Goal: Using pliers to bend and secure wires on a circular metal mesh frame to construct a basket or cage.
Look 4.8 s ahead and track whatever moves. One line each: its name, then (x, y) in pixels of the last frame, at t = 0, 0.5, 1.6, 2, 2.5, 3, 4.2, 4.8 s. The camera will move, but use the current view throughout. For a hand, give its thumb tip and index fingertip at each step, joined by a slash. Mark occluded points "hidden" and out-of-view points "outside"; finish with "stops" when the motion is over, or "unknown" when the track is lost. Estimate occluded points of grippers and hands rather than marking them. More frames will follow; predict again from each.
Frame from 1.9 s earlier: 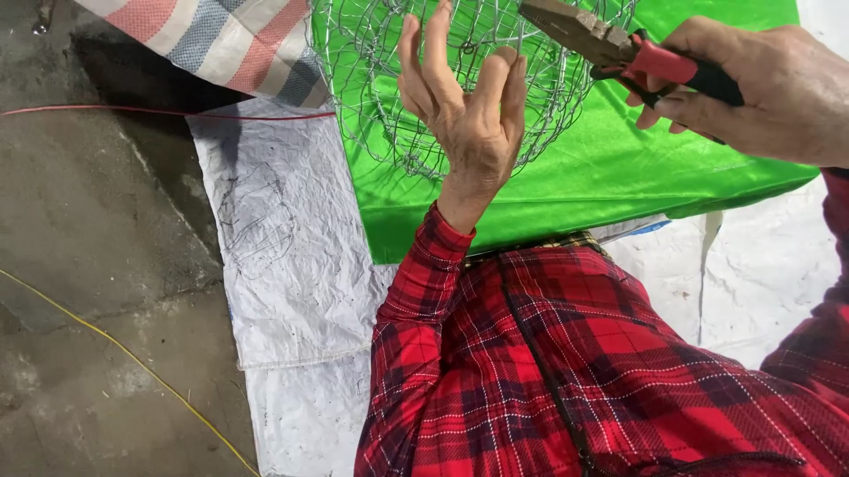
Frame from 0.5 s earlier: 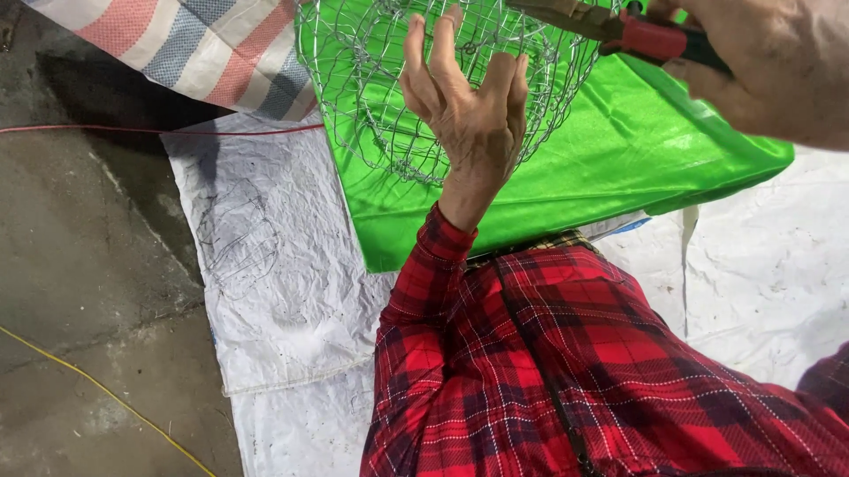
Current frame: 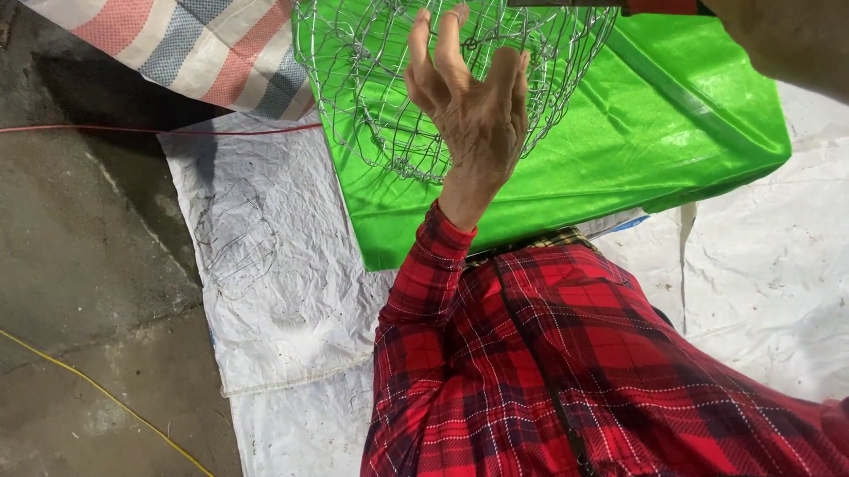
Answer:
red and black pliers: (624, 4) (620, 28) (589, 31) (587, 31) (587, 41) (588, 35) (587, 50) (592, 62)
left hand: (527, 51)/(515, 67) (524, 53)/(514, 66) (512, 55)/(500, 79) (511, 55)/(500, 83) (512, 55)/(501, 74) (507, 54)/(497, 66) (506, 57)/(498, 79) (507, 58)/(496, 84)
right hand: (692, 31)/(674, 5) (678, 63)/(638, 17) (629, 46)/(610, 14) (622, 39)/(614, 14) (632, 59)/(608, 20) (616, 27)/outside (606, 47)/(608, 9) (618, 101)/(596, 81)

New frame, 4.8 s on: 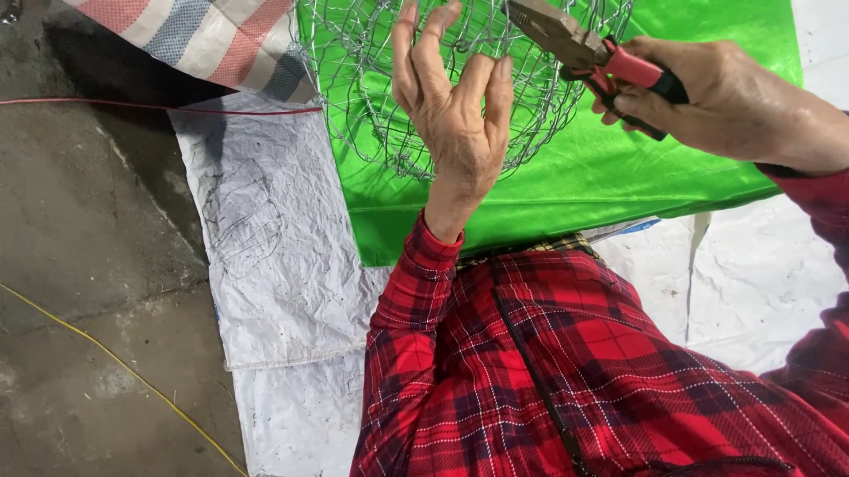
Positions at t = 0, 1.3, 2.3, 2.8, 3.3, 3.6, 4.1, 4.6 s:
red and black pliers: (600, 65) (600, 46) (588, 113) (570, 128) (561, 120) (563, 109) (566, 103) (562, 124)
left hand: (511, 57)/(500, 82) (513, 63)/(505, 85) (495, 78)/(498, 74) (510, 70)/(505, 70) (514, 71)/(505, 63) (510, 65)/(506, 69) (513, 85)/(511, 78) (514, 69)/(505, 67)
right hand: (624, 105)/(603, 84) (629, 62)/(623, 29) (605, 167)/(577, 154) (588, 179)/(566, 175) (589, 170)/(560, 171) (594, 158)/(562, 160) (594, 152)/(572, 148) (596, 174)/(561, 168)

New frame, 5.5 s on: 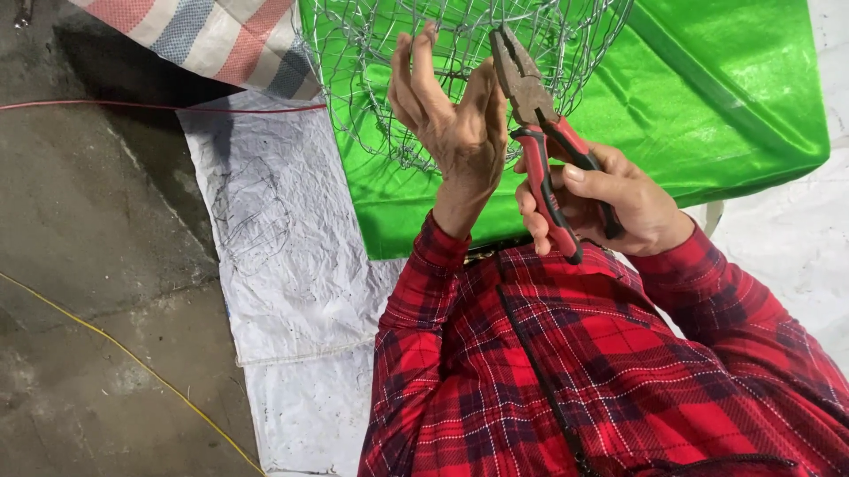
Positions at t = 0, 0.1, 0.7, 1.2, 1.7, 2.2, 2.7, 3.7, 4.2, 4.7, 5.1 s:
red and black pliers: (540, 127) (538, 128) (534, 132) (556, 123) (547, 128) (536, 120) (543, 118) (582, 132) (502, 139) (493, 124) (503, 127)
round wire mesh basket: (464, 44) (463, 45) (467, 44) (470, 45) (472, 42) (470, 42) (462, 45) (456, 48) (444, 54) (449, 48) (451, 50)
left hand: (503, 77)/(495, 56) (502, 75)/(496, 59) (511, 78)/(503, 54) (507, 66)/(498, 73) (502, 63)/(493, 81) (502, 71)/(496, 66) (497, 68)/(500, 53) (449, 88)/(442, 76) (438, 72)/(433, 60) (450, 73)/(441, 68) (464, 64)/(447, 50)
right hand: (567, 176)/(533, 173) (566, 177)/(532, 174) (549, 183)/(525, 179) (570, 176)/(546, 171) (569, 184)/(541, 165) (554, 172)/(525, 147) (567, 168)/(538, 155) (599, 187)/(593, 182) (531, 186)/(496, 161) (534, 167)/(505, 150) (536, 163)/(510, 160)

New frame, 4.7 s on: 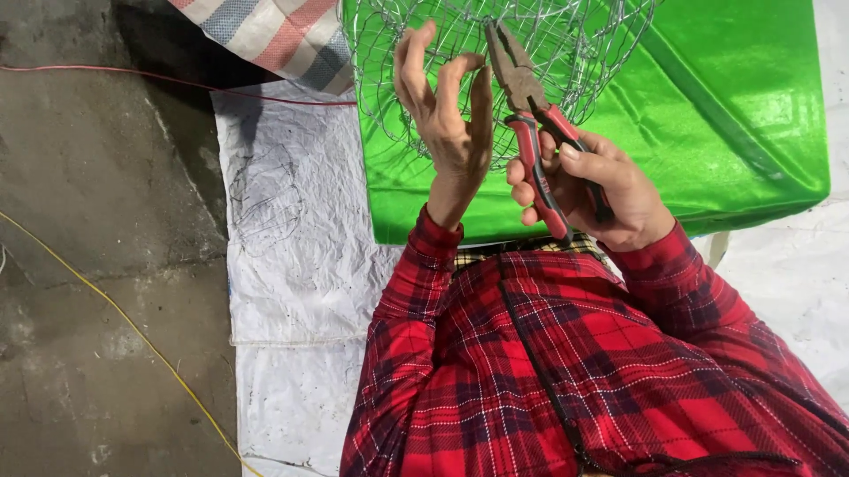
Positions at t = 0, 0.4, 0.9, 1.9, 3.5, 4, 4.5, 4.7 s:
red and black pliers: (531, 115) (540, 118) (544, 125) (622, 114) hidden hidden hidden (689, 57)
round wire mesh basket: (494, 45) (495, 47) (496, 44) (528, 15) outside (492, 29) (478, 54) (478, 54)
left hand: (492, 68)/(484, 63) (506, 62)/(492, 46) (495, 68)/(496, 49) outside (414, 16)/outside (400, 11)/outside (407, 65)/(385, 49) (441, 111)/(435, 100)
right hand: (565, 159)/(538, 142) (568, 154)/(543, 150) (573, 160)/(543, 160) (615, 160)/(603, 133) unknown

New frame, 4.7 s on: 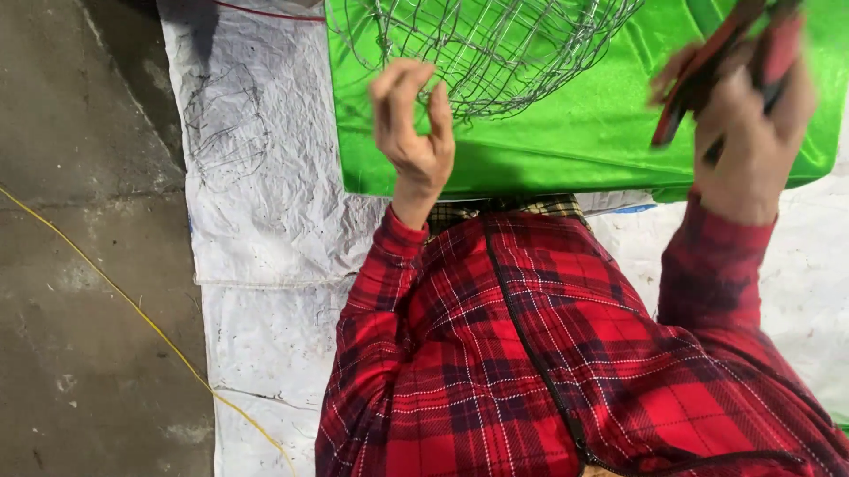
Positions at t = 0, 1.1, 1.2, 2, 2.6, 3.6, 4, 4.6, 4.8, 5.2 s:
red and black pliers: (746, 46) (534, 127) (534, 127) (517, 127) (514, 131) (522, 122) (519, 121) (535, 109) (529, 111) (521, 113)
round wire mesh basket: (484, 24) (517, 27) (517, 26) (525, 23) stops
left hand: (437, 81)/(431, 67) (489, 53)/(488, 55) (487, 55)/(488, 56) (492, 56)/(487, 46) (491, 59)/(483, 36) (484, 54)/(476, 31) (484, 55)/(482, 42) stops
right hand: (723, 84)/(733, 57) (574, 168)/(540, 159) (574, 167)/(541, 159) (552, 160)/(517, 154) (537, 165)/(510, 151) (547, 157)/(524, 155) (560, 158)/(537, 150) (573, 150)/(538, 133) (555, 150)/(530, 139) (540, 156)/(521, 141)

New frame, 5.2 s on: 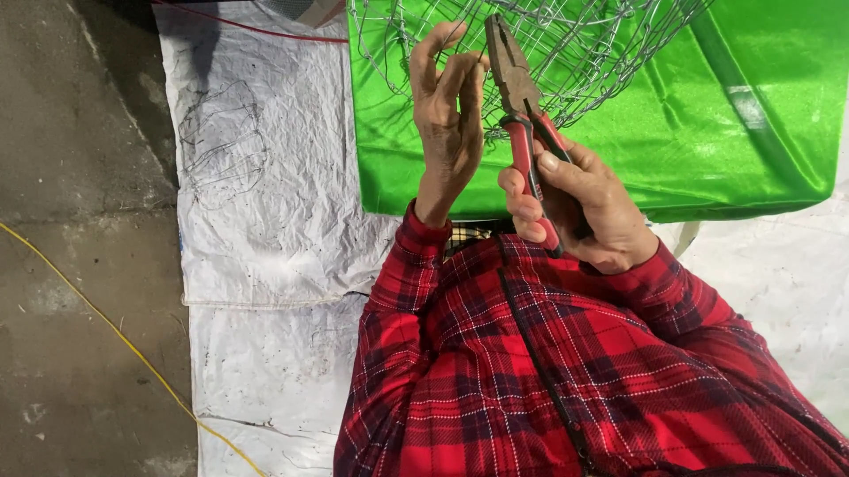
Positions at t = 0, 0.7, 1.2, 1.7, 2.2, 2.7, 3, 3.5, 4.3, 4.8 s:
red and black pliers: (525, 118) (528, 124) (546, 175) (778, 71) (694, 31) (703, 49) (692, 65) (696, 51) (605, 133) (598, 124)
round wire mesh basket: (528, 34) (527, 37) (531, 37) (532, 25) (517, 18) (539, 20) (539, 33) (490, 34) (500, 12) (507, 2)
left hand: (482, 66)/(486, 55) (490, 62)/(492, 58) (455, 78)/(451, 68) (419, 31)/(408, 27) outside outside outside outside (420, 45)/(402, 23) (545, 60)/(491, 21)
right hand: (543, 159)/(524, 145) (546, 165)/(527, 151) (560, 215)/(541, 194) (739, 110)/(752, 74) (673, 66)/(681, 42) (674, 68)/(682, 60) (681, 55)/(694, 36) (739, 52)/(741, 48) (611, 188)/(607, 174) (603, 178)/(596, 164)

